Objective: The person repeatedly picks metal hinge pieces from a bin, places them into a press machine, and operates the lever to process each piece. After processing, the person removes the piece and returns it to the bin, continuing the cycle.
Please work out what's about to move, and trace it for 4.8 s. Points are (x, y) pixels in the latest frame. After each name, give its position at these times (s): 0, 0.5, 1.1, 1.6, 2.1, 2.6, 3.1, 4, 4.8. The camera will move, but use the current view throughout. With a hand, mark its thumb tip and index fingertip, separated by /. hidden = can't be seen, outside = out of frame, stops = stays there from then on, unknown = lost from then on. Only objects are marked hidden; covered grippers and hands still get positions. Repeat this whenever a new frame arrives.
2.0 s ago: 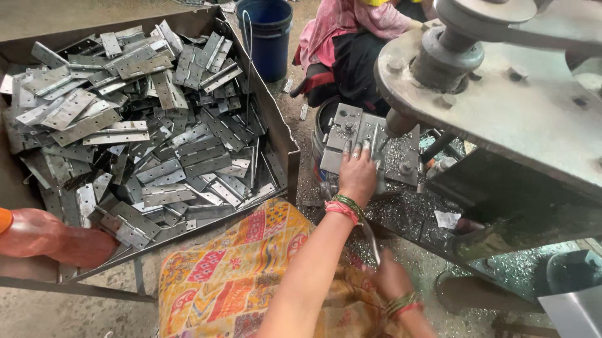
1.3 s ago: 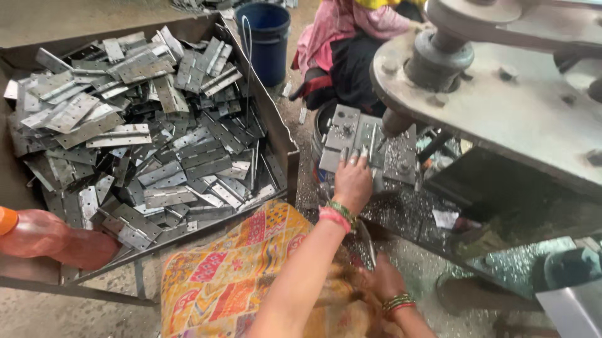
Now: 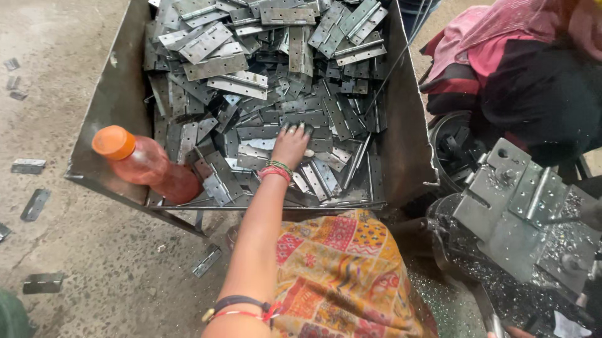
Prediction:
bent metal press lever: (483, 302) (498, 317) (487, 303) (483, 312) (478, 309) (479, 308) (458, 307) (448, 312) (475, 304)
steel hinge: hidden hidden (305, 177) (307, 181) (502, 229) (513, 239) (512, 236) (531, 204) (513, 234)
left hand: (304, 140)/(309, 128) (320, 161)/(322, 139) (319, 171)/(312, 155) (316, 182)/(323, 172) (487, 256)/(496, 239) (505, 272)/(498, 240) (498, 266)/(486, 251) (502, 240)/(503, 228) (493, 271)/(490, 255)
right hand: (488, 308)/(513, 307) (492, 315)/(515, 315) (490, 332)/(511, 324) (480, 330)/(498, 322) (470, 327)/(491, 323) (458, 327)/(487, 334) (444, 330)/(469, 332) (429, 334)/(449, 337) (482, 325)/(508, 323)

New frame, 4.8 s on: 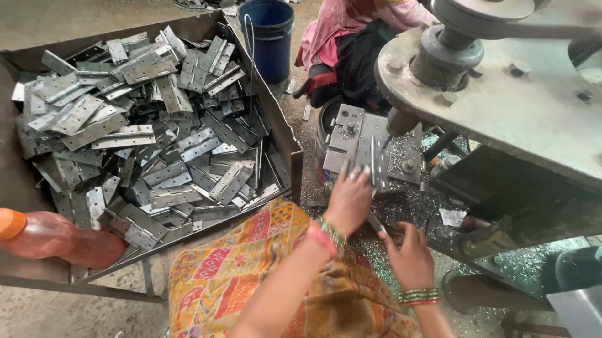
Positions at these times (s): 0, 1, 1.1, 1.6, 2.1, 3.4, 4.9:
bent metal press lever: (376, 223) (378, 225) (378, 226) (380, 231) (381, 234) (377, 252) (380, 230)
steel hinge: (373, 160) (373, 170) (373, 166) (375, 156) (376, 148) (373, 133) (379, 128)
steel hinge: (231, 182) (231, 182) (231, 182) (231, 182) (231, 182) (231, 182) (338, 157)
left hand: (372, 192)/(368, 182) (375, 192)/(364, 170) (376, 188)/(368, 166) (374, 175)/(366, 164) (372, 172)/(369, 162) (374, 160)/(372, 156) (333, 169)/(324, 156)
right hand: (383, 235)/(402, 227) (387, 232)/(402, 224) (384, 237)/(400, 231) (376, 254)/(395, 248) (377, 257)/(397, 249) (373, 267)/(390, 259) (373, 251)/(396, 251)

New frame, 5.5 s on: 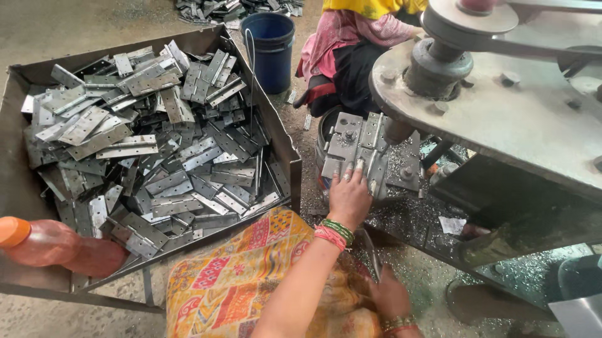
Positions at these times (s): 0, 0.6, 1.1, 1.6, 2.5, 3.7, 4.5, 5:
bent metal press lever: (372, 253) (368, 256) (368, 253) (368, 252) (373, 234) (371, 249) (376, 234) (384, 248)
steel hinge: (370, 172) (368, 163) (373, 150) (371, 137) (344, 165) (371, 149) (373, 141) (376, 135)
left hand: (367, 190)/(362, 176) (360, 190)/(360, 175) (367, 177)/(365, 168) (363, 162)/(362, 161) (367, 175)/(368, 165) (365, 171)/(363, 163) (366, 171)/(366, 167) (362, 178)/(359, 170)
right hand: (368, 274)/(386, 261) (364, 279)/(381, 274) (363, 276)/(378, 273) (359, 275)/(378, 273) (383, 239)/(405, 231) (365, 266)/(382, 260) (374, 258)/(390, 254) (376, 264)/(393, 265)

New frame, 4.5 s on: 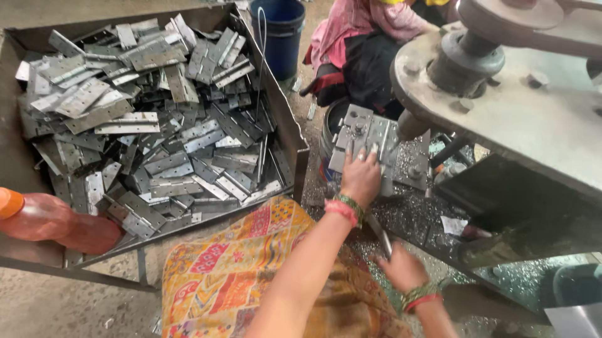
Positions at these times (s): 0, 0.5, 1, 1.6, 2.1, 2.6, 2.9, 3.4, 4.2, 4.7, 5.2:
bent metal press lever: (380, 235) (388, 249) (393, 241) (384, 239) (385, 239) (385, 233) (374, 250) (380, 247) (382, 235) stops
steel hinge: (262, 160) (262, 160) (262, 151) (341, 150) (356, 169) (380, 170) (381, 164) (382, 153) (383, 145) (385, 138) (381, 153)
left hand: (374, 171)/(374, 167) (371, 178)/(368, 170) (259, 173)/(256, 158) (328, 171)/(332, 153) (340, 166)/(342, 156) (386, 189)/(372, 178) (379, 193)/(373, 178) (381, 175)/(373, 169) (378, 173)/(377, 166) (379, 161)/(378, 158) (374, 186)/(374, 177)
right hand: (377, 258)/(393, 256) (378, 265)/(395, 267) (393, 259)/(411, 247) (379, 251)/(394, 244) (380, 251)/(394, 245) (376, 254)/(398, 247) (368, 274)/(384, 265) (371, 272)/(389, 264) (374, 262)/(394, 252) (376, 263)/(395, 255) (381, 251)/(398, 241)

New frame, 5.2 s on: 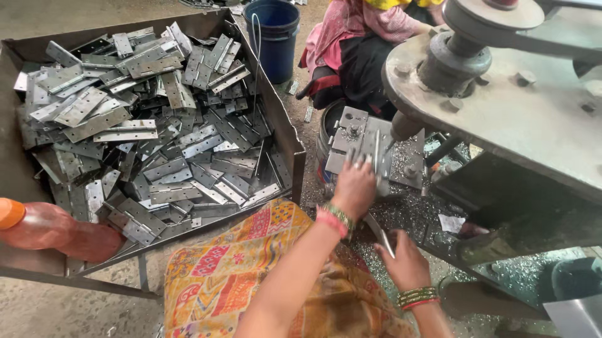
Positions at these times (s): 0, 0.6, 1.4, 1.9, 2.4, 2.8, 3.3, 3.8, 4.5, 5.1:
bent metal press lever: (380, 234) (382, 235) (379, 230) (379, 241) (376, 246) (378, 240) (377, 241) (375, 249) (393, 243) (397, 241)
steel hinge: (375, 150) (355, 159) (375, 167) (376, 163) (374, 155) (378, 135) (379, 139) (382, 141) (383, 133) (383, 133)
left hand: (370, 183)/(370, 174) (394, 166)/(389, 163) (374, 197)/(370, 182) (371, 186)/(367, 176) (370, 180)/(368, 168) (374, 170)/(371, 161) (375, 176)/(373, 170) (376, 177)/(373, 175) (356, 171)/(352, 156) (256, 166)/(248, 157)
right hand: (379, 247)/(396, 237) (396, 237)/(413, 229) (390, 238)/(404, 231) (372, 263)/(391, 251) (371, 269)/(391, 252) (370, 263)/(389, 260) (367, 265)/(387, 263) (368, 270)/(386, 260) (386, 258)/(400, 257) (390, 260)/(407, 250)

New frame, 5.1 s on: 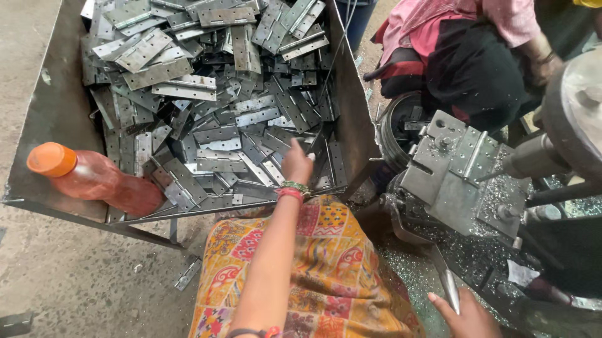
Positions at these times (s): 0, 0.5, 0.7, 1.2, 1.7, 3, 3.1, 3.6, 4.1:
bent metal press lever: (445, 275) (437, 270) (438, 277) (437, 275) (425, 276) (431, 266) (436, 264) (440, 265) (435, 270)
steel hinge: (310, 150) (393, 176) (430, 200) (453, 205) (452, 163) (459, 179) (461, 177) (470, 168) (469, 161)
left hand: (303, 155)/(297, 144) (404, 202)/(404, 202) (444, 249)/(461, 239) (461, 234)/(441, 210) (440, 203)/(431, 193) (448, 203)/(444, 190) (450, 202)/(446, 189) (459, 196)/(452, 187) (449, 191)/(447, 183)
right hand: (433, 296)/(452, 286) (425, 290)/(445, 299) (427, 293)/(444, 302) (423, 292)/(446, 301) (413, 299)/(434, 300) (422, 294)/(443, 284) (421, 289)/(444, 287) (425, 292)/(448, 295) (421, 300)/(442, 303)

